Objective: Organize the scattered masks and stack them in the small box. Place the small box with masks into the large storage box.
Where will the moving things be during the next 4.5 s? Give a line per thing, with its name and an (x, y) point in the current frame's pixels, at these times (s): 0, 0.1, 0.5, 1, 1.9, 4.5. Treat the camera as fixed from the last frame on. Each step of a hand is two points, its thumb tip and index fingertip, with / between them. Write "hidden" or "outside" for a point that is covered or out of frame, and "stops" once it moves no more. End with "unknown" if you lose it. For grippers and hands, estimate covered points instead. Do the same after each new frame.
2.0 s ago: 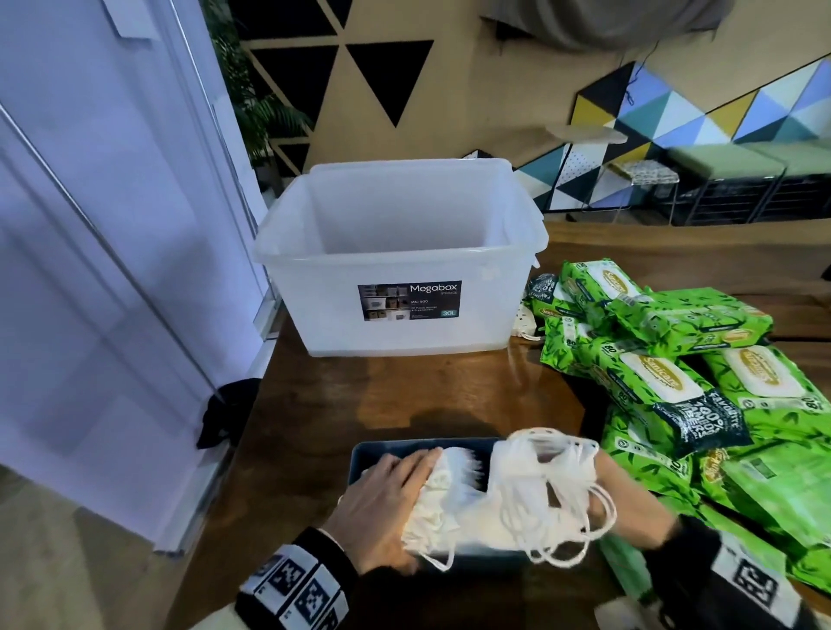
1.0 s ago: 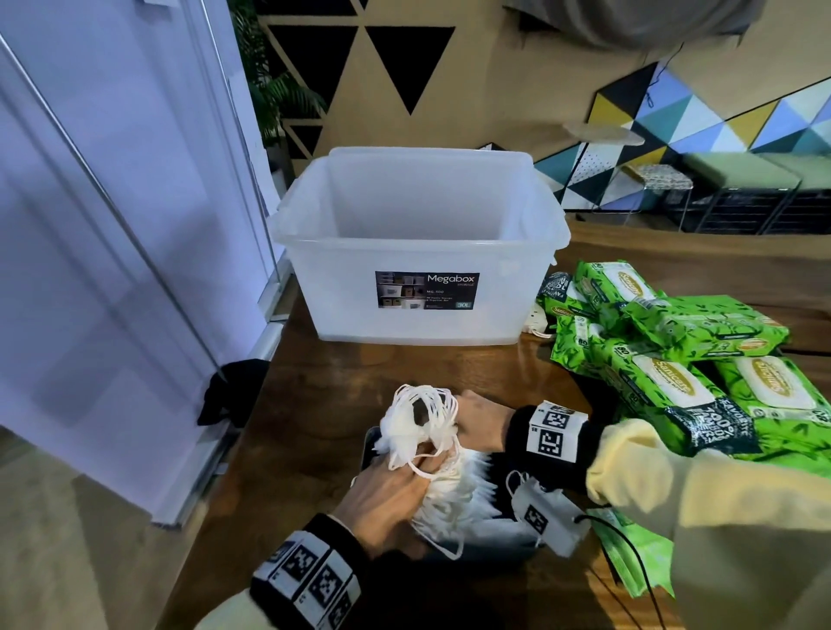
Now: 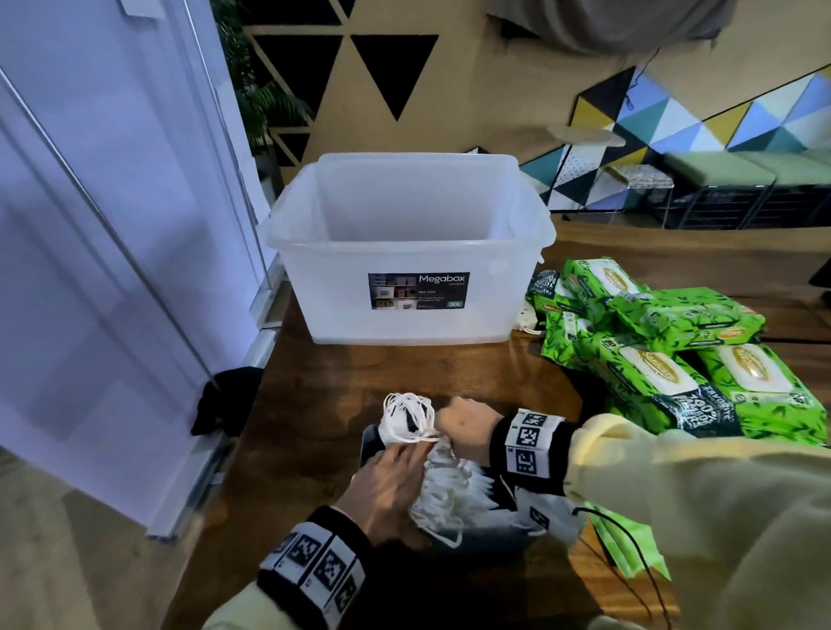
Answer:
bunch of white face masks: (408, 422) (410, 423) (411, 423) (415, 420) (415, 420) (371, 184)
small dark blue box: (448, 500) (448, 500) (448, 500) (448, 500) (451, 489) (392, 224)
left hand: (429, 534)/(437, 428) (430, 534)/(436, 430) (433, 541)/(444, 426) (401, 467)/(353, 400) (366, 465)/(367, 431) (344, 202)/(340, 199)
right hand: (452, 429)/(448, 425) (449, 429)/(446, 425) (447, 433)/(447, 437) (451, 462)/(444, 454) (525, 454)/(511, 449) (439, 208)/(434, 216)

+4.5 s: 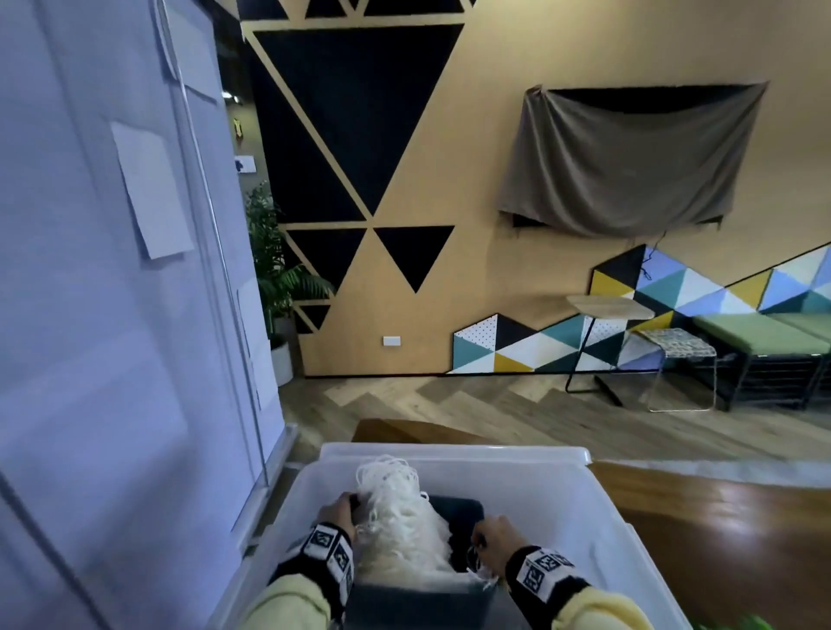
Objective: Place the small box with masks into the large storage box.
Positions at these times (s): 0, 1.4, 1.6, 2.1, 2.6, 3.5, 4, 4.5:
bunch of white face masks: (388, 487) outside stops
small dark blue box: (418, 572) outside stops
large translucent storage box: (448, 559) (416, 622) (414, 622) outside outside hidden hidden hidden
translucent storage box lid: (454, 455) (450, 455) (453, 438) (500, 463) outside hidden hidden hidden
left hand: (349, 524)/(344, 507) outside outside unknown
right hand: (486, 537)/(478, 537) (472, 468)/(470, 440) (482, 427)/(472, 413) (586, 432)/(561, 405) outside unknown

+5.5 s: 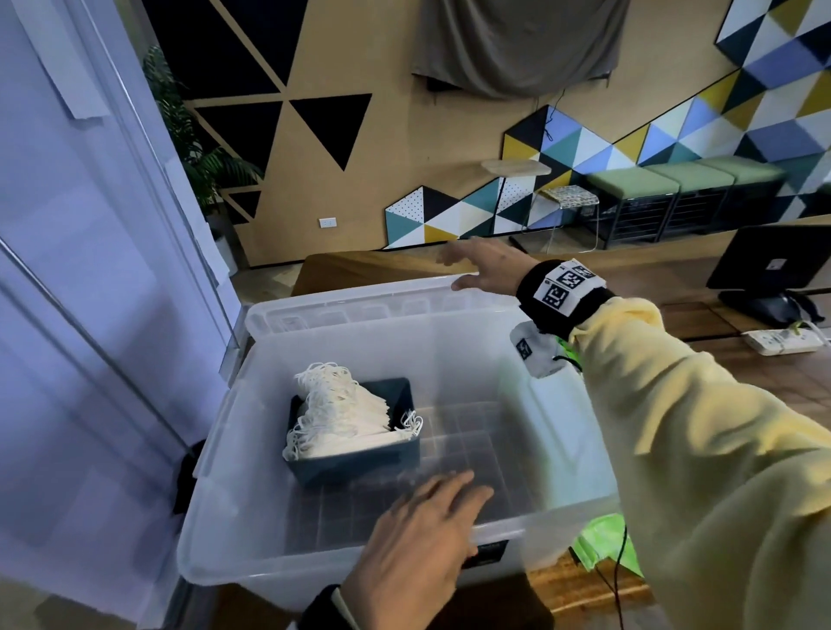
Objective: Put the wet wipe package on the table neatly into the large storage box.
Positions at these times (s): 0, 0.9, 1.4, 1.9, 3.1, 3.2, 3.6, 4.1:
green wet wipe pack: hidden (612, 399) (601, 391) (685, 443) (597, 360) (513, 359) (236, 342) (210, 300)
green wet wipe pack: hidden (617, 341) (617, 341) (617, 341) (683, 290) (730, 282) (448, 334) (358, 508)
left hand: (479, 544)/(505, 476) (632, 527)/(622, 483) (610, 435)/(589, 441) (668, 419)/(643, 452) (580, 335)/(526, 331) (472, 337)/(444, 337) (194, 332)/(194, 339) (184, 297)/(193, 296)
right hand: (453, 286)/(445, 262) (639, 457)/(649, 434) (581, 414)/(619, 371) (717, 457)/(690, 421) (664, 296)/(656, 246) (680, 258)/(657, 214) (416, 284)/(401, 281) (324, 478)/(326, 483)

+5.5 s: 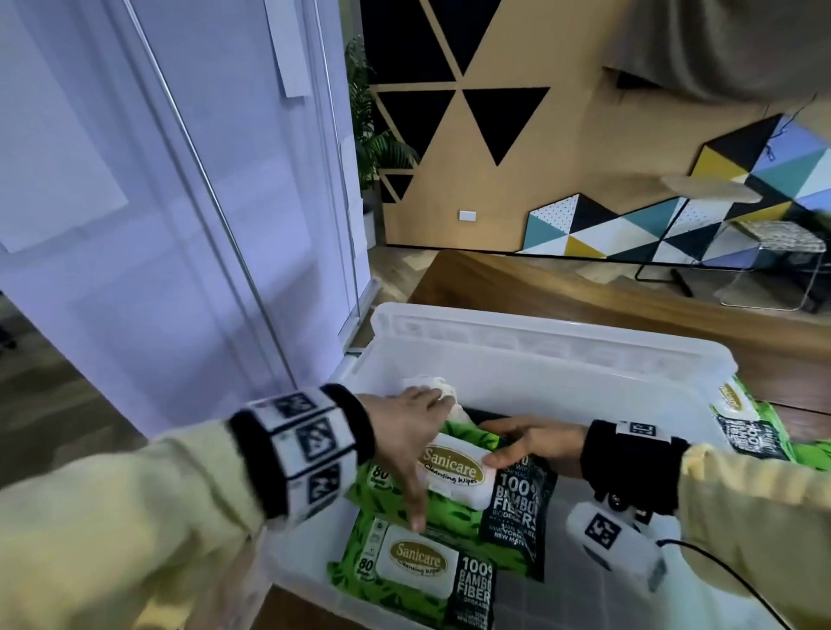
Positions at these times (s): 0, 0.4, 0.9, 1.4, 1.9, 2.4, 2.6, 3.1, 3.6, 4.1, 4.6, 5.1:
green wet wipe pack: (454, 483) (453, 498) (436, 542) (433, 542) (431, 535) (483, 547) stops
green wet wipe pack: outside outside outside outside outside outside outside outside outside outside (721, 438) (614, 457)
green wet wipe pack: (743, 418) (743, 418) (743, 418) (743, 418) (743, 418) (743, 418) (743, 418) (743, 418) (746, 407) (749, 394) (792, 404) outside
left hand: (429, 513)/(455, 384) (426, 532)/(448, 437) (427, 542)/(442, 465) (412, 549)/(434, 472) (435, 548)/(442, 483) (605, 505)/(579, 464) outside/(801, 449) outside outside outside/(800, 329) (749, 460)/(705, 372) (619, 484)/(617, 418)
right hand: (481, 469)/(463, 434) (464, 479)/(465, 450) (469, 525)/(483, 510) (551, 475)/(535, 469) outside outside outside outside outside (729, 417)/(736, 398) (757, 413)/(789, 416) outside

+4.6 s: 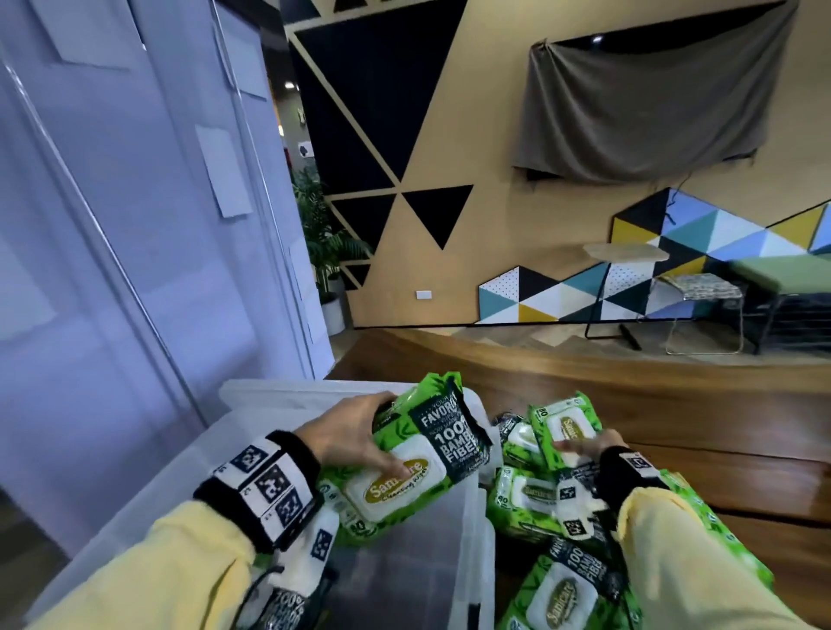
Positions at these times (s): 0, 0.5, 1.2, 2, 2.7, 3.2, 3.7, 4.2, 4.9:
green wet wipe pack: (405, 461) (403, 498) (395, 475) (405, 497) stops
green wet wipe pack: (569, 435) (539, 394) (436, 383) (410, 447) (369, 510) (393, 519) (400, 547) (398, 550) (395, 540)
green wet wipe pack: (561, 598) (561, 598) (561, 598) (561, 598) (561, 598) (560, 602) (560, 575) (546, 551) (510, 487)
left hand: (413, 476)/(412, 410) (399, 522)/(416, 463) (394, 494)/(408, 436) (355, 401)/(363, 380) (370, 538)/(391, 466) (382, 556)/(398, 485) (389, 566)/(407, 503) (400, 568)/(399, 500) (429, 466)/(462, 392)
right hand: (550, 447)/(592, 448) (535, 414)/(567, 364) (455, 434)/(476, 360) (424, 492)/(441, 393) (572, 469)/(567, 467) (532, 608)/(564, 605) (513, 570)/(518, 546) (481, 588)/(509, 551) (547, 533)/(526, 410)

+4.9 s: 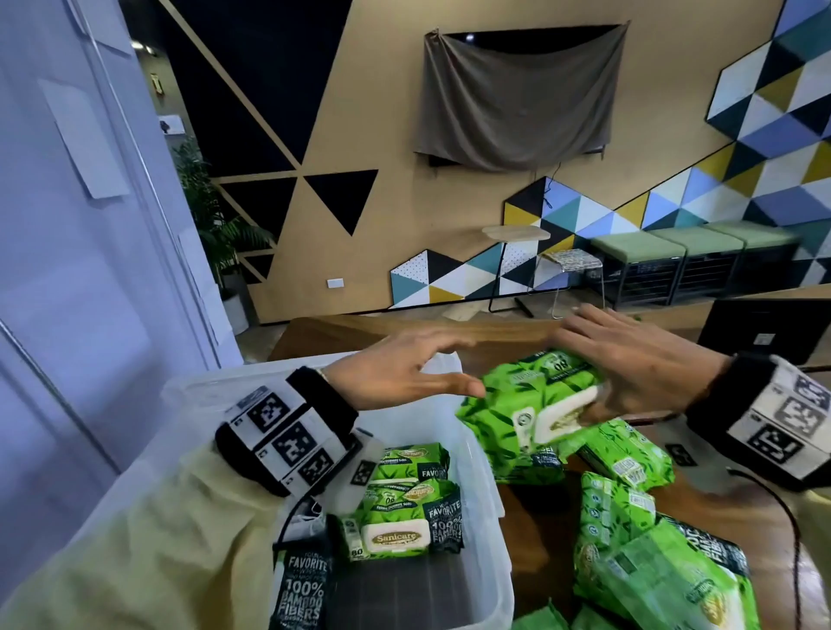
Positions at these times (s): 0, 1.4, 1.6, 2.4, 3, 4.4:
green wet wipe pack: (532, 413) (402, 525) (412, 550) (405, 560) (407, 551) (407, 551)
green wet wipe pack: hidden hidden (507, 447) (532, 407) (440, 425) (427, 588)
green wet wipe pack: (610, 520) (610, 520) (610, 520) (610, 520) (610, 520) (603, 536)
left hand: (489, 397)/(485, 338) (396, 557)/(404, 492) (396, 580)/(406, 513) (388, 570)/(382, 476) (413, 429)/(408, 354) outside/(404, 566)

